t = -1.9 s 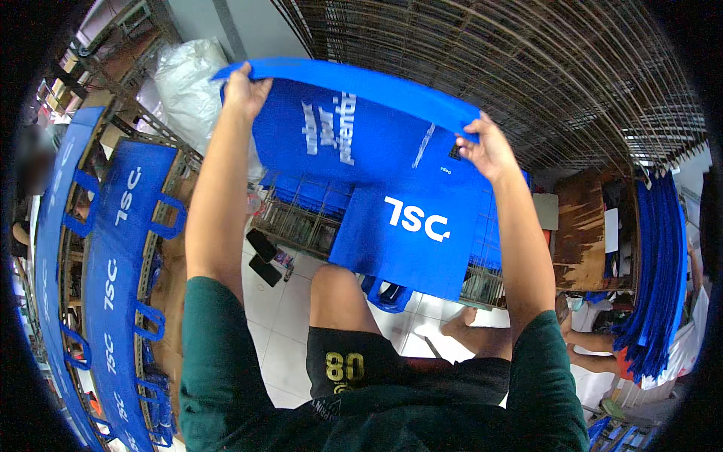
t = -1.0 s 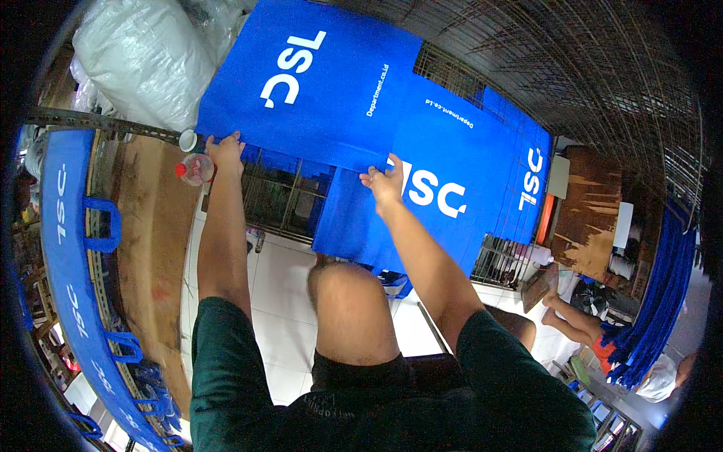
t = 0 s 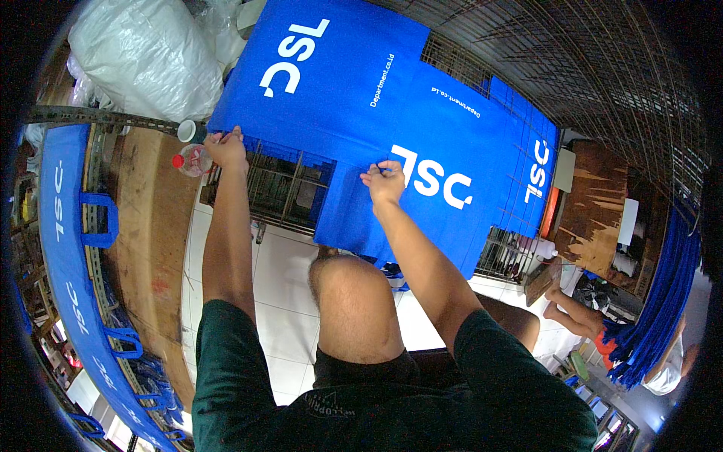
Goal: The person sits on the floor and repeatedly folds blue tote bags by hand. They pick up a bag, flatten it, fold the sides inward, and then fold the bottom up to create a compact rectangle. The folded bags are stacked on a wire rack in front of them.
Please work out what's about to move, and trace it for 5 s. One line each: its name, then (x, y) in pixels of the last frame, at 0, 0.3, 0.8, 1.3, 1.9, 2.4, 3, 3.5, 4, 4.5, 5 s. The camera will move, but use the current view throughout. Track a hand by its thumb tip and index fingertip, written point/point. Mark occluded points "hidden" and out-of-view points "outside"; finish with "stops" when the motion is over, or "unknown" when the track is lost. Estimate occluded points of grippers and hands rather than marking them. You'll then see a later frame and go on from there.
blue DSL tote bag: (316, 77) (326, 65) stops
blue DSL tote bag: hidden hidden hidden hidden hidden hidden (680, 304) (685, 316) (650, 377) outside (594, 282)
left hand: (239, 128)/(221, 133) (240, 129)/(222, 135) (271, 248)/(258, 247) (274, 355)/(259, 351) (426, 335)/(419, 314) (435, 329)/(426, 305) (429, 339)/(424, 322) (435, 336)/(433, 322) (570, 359)/(576, 366) (442, 430)/(468, 389) (562, 254)/(556, 235)
right hand: (372, 166)/(380, 165) (376, 169)/(382, 166) (444, 257)/(450, 249) (470, 289)/(473, 281) (471, 301)/(470, 292) (533, 324)/(524, 295) (656, 365)/(656, 349) unknown

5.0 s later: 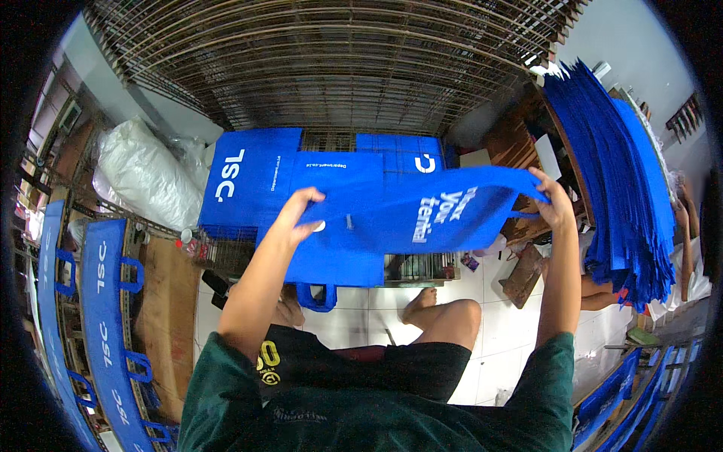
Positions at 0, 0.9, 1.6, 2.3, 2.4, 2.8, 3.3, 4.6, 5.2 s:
blue DSL tote bag: (424, 209) (411, 183) stops
wire drying rack shelf: hidden hidden hidden hidden hidden (371, 75) (347, 196) (332, 228) (332, 228)
left hand: (316, 197)/(319, 192) (361, 220)/(357, 209) (362, 231)/(348, 225) (364, 207)/(352, 205) (354, 169)/(345, 169) (292, 21)/(315, 16) (307, 251)/(318, 250) (375, 279)/(371, 275) (406, 302)/(399, 291)
right hand: (540, 185)/(529, 167) (483, 226)/(486, 217) (481, 236)/(484, 228) (479, 249)/(483, 244) (481, 256)/(486, 252) (474, 297)/(478, 292) (502, 300)/(507, 293) (653, 203)/(658, 197) (655, 203)/(660, 184)

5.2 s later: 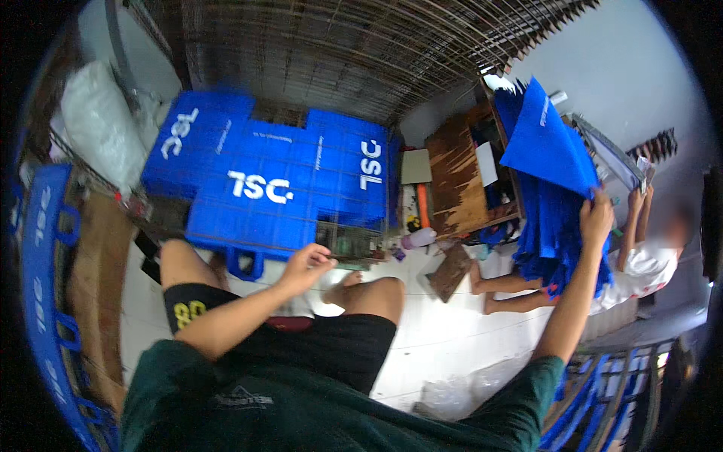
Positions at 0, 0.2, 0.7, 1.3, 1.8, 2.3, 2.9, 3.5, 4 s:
blue DSL tote bag: (548, 145) (534, 139) (374, 146) (274, 138) (225, 105) (232, 170) (261, 178) (261, 189) (260, 188)
left hand: (336, 266)/(330, 255) (375, 282)/(375, 260) (494, 236)/(467, 158) (289, 85)/(283, 59) (187, 47)/(207, 48) (141, 130)/(167, 103) (187, 205)/(188, 198) (191, 220)/(193, 211) (187, 218)/(185, 208)
right hand: (588, 201)/(595, 186) (582, 177)/(588, 146) (413, 73)/(408, 52) (394, 229)/(384, 237) (311, 227)/(276, 226) (338, 182)/(336, 147) (318, 231)/(318, 219) (323, 243)/(324, 233) (322, 233)/(325, 223)

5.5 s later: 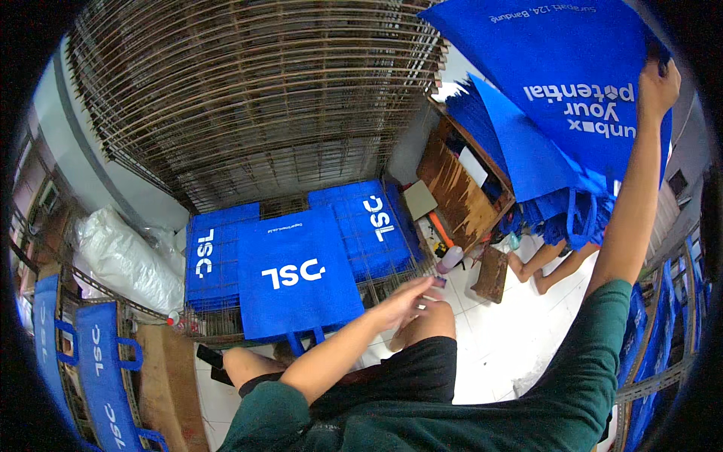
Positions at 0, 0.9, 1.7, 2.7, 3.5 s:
blue DSL tote bag: (571, 85) (486, 227) (206, 320) (216, 251) (216, 254)
left hand: (426, 278)/(439, 286) (321, 270)/(340, 228) (137, 307)/(141, 280) (212, 286)/(210, 291) (213, 295)/(209, 295)

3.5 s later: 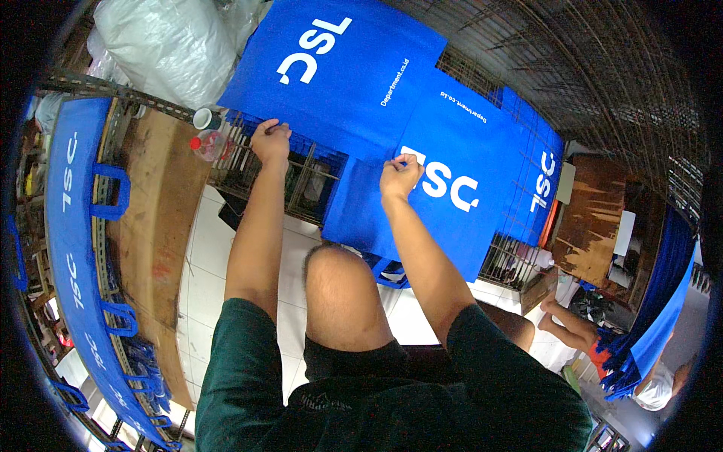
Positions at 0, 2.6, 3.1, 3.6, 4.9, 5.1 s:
blue DSL tote bag: (667, 316) hidden (588, 344) (608, 410) (557, 195) (545, 187)
left hand: (286, 124)/(278, 120) (587, 413)/(595, 357) unknown

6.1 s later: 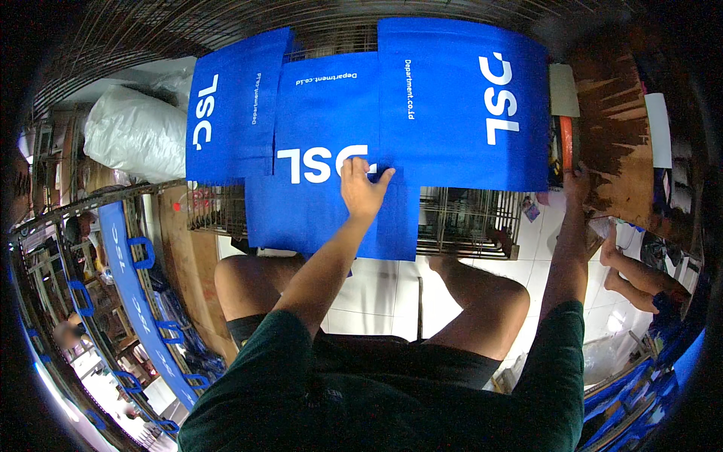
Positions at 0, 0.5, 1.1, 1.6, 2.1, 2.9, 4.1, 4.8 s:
blue DSL tote bag: hidden hidden hidden hidden hidden outside (314, 157) (344, 150)
wire drying rack shelf: hidden outside outside (346, 157) (331, 149) (310, 159) stops
right hand: (565, 169)/(574, 161) (540, 272)/(552, 265) (608, 390)/(619, 382) unknown

